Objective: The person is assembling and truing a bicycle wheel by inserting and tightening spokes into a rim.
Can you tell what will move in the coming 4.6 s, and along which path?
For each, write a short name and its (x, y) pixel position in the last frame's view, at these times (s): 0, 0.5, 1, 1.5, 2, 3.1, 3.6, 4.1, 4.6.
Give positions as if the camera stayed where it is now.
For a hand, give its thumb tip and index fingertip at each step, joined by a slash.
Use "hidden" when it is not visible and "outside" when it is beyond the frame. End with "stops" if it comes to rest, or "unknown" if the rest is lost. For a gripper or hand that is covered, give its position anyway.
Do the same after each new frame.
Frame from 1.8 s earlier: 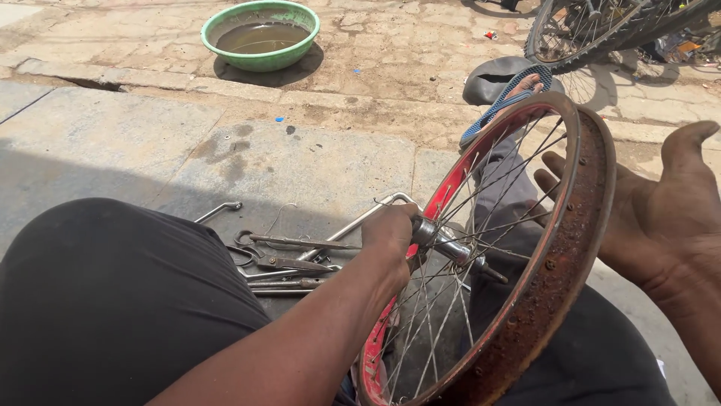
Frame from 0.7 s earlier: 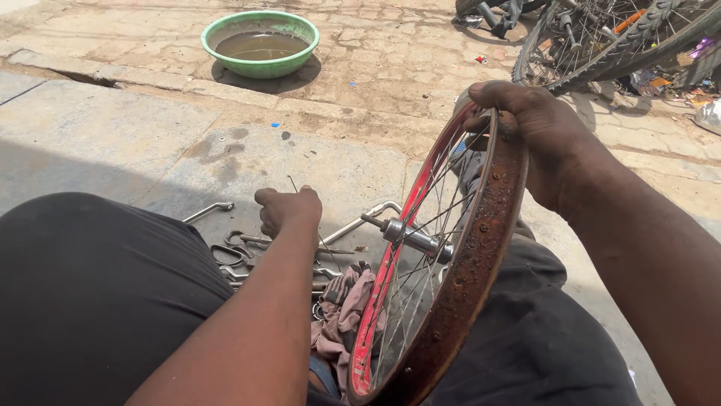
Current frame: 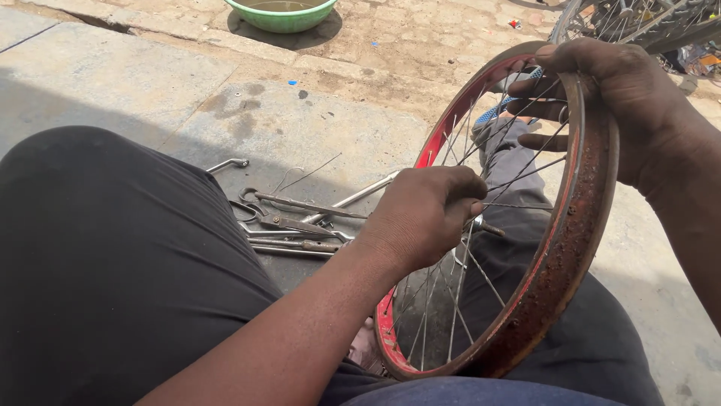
rusty red bicycle wheel: (496, 217) (499, 221) (507, 220) (463, 200) (465, 209) (517, 234) (488, 217) (499, 226) (504, 228)
left hand: (481, 206)/(481, 184) (450, 243)/(427, 260) (468, 281)/(464, 301) (470, 166)/(475, 191) (499, 204)/(507, 207) (486, 320)/(470, 233) (487, 211)/(445, 223) (499, 242)/(454, 230) (500, 217)/(459, 242)
right hand: (549, 61)/(528, 62) (559, 68)/(535, 73) (578, 68)/(546, 74) (568, 9)/(527, 40) (518, 16)/(500, 46) (534, 70)/(540, 66) (543, 142)/(523, 139) (550, 182)/(513, 175) (630, 160)/(553, 165)

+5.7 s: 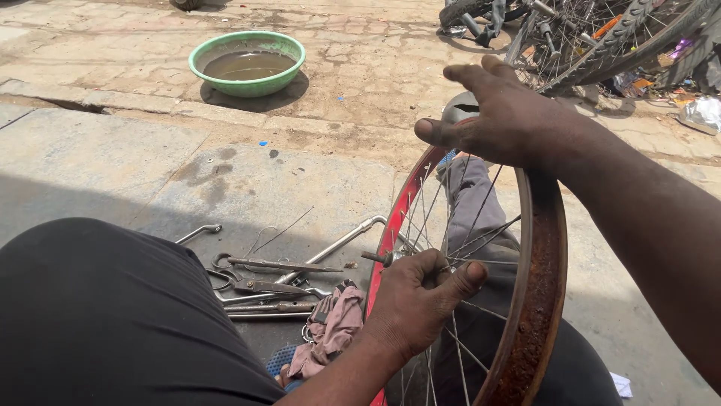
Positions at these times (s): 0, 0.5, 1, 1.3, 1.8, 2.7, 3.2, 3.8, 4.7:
rusty red bicycle wheel: (467, 271) (462, 263) (464, 265) (466, 262) (479, 271) (478, 271) (480, 274) (440, 264) (435, 277)
thin metal spoke: hidden (444, 238) (454, 252) (462, 286) (437, 245) (321, 214) hidden hidden hidden
left hand: (479, 267)/(441, 298) (464, 249)/(451, 267) (486, 252)/(469, 303) (510, 301)/(459, 322) (458, 247)/(414, 284) (334, 216)/(335, 226) (352, 252)/(348, 247) (380, 261)/(351, 264) (501, 186)/(420, 102)
right hand: (418, 130)/(443, 74) (428, 96)/(430, 96) (447, 125)/(445, 129) (463, 120)/(463, 122) (469, 113)/(466, 119) (483, 114)/(475, 121) (474, 116)/(469, 121) (412, 106)/(417, 109) (445, 271)/(446, 259)

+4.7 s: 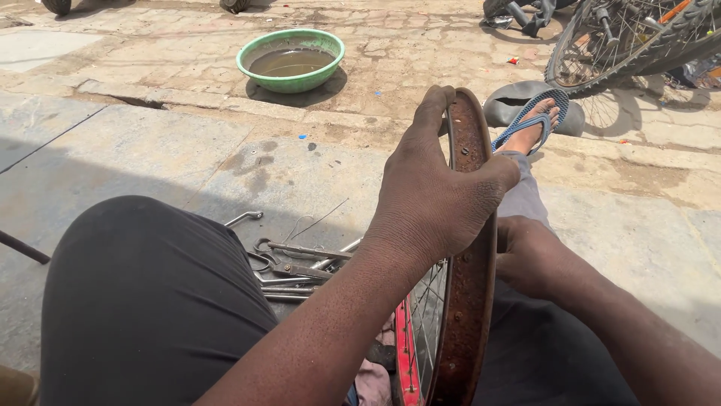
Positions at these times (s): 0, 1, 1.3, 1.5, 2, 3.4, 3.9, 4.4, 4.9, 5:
rusty red bicycle wheel: (448, 254) (456, 246) (456, 246) (423, 230) (493, 247) (508, 258) (491, 256) (494, 260) (493, 258) (491, 255)
left hand: (515, 170)/(442, 94) (506, 80)/(438, 37) outside outside/(414, 46) (525, 215)/(501, 182) (547, 226)/(501, 225) (465, 214)/(451, 182) (475, 299)/(482, 275) (481, 263)/(471, 253) (480, 252)/(468, 246)
right hand: (468, 261)/(470, 250) (585, 62)/(570, 96) (470, 13)/(468, 48) (466, 48)/(467, 64) (521, 118)/(543, 80) (556, 134)/(580, 109) (528, 113)/(533, 104) (529, 126)/(549, 108) (521, 120)/(533, 102) (523, 118)/(529, 104)

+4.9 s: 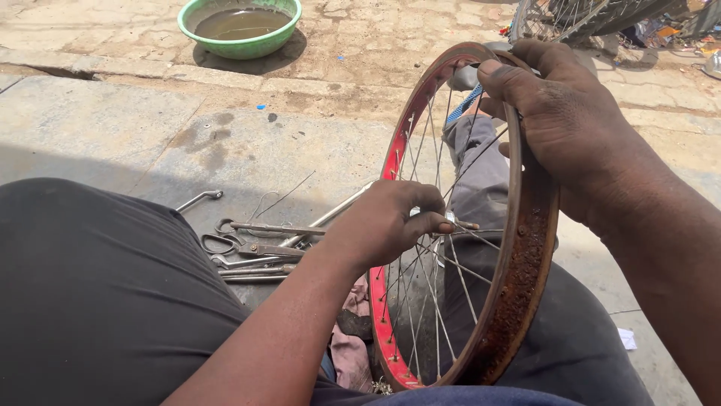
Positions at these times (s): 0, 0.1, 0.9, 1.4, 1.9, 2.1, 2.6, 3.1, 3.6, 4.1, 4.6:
rusty red bicycle wheel: (462, 223) (459, 220) (428, 211) (426, 213) (429, 211) (431, 211) (433, 208) (435, 204) (429, 206) stops
thin metal spoke: hidden hidden (377, 146) (384, 118) (403, 119) (407, 118) (401, 114) (399, 110) (389, 109) stops
left hand: (447, 228)/(436, 218) (446, 217)/(433, 212) (388, 131)/(383, 148) (397, 127)/(388, 157) (404, 127)/(391, 158) (407, 126)/(391, 158) (401, 123)/(387, 155) (399, 118)/(390, 149) (389, 124)/(379, 134) (385, 133)/(375, 134) (390, 125)/(383, 134)
right hand: (488, 65)/(497, 46) (490, 63)/(493, 49) (436, 64)/(454, 37) (436, 72)/(417, 74) (399, 90)/(420, 68) (405, 100)/(424, 72) (392, 96)/(406, 90) (387, 96)/(402, 101) (379, 101)/(401, 103) (376, 106)/(397, 104) (389, 70)/(403, 94)

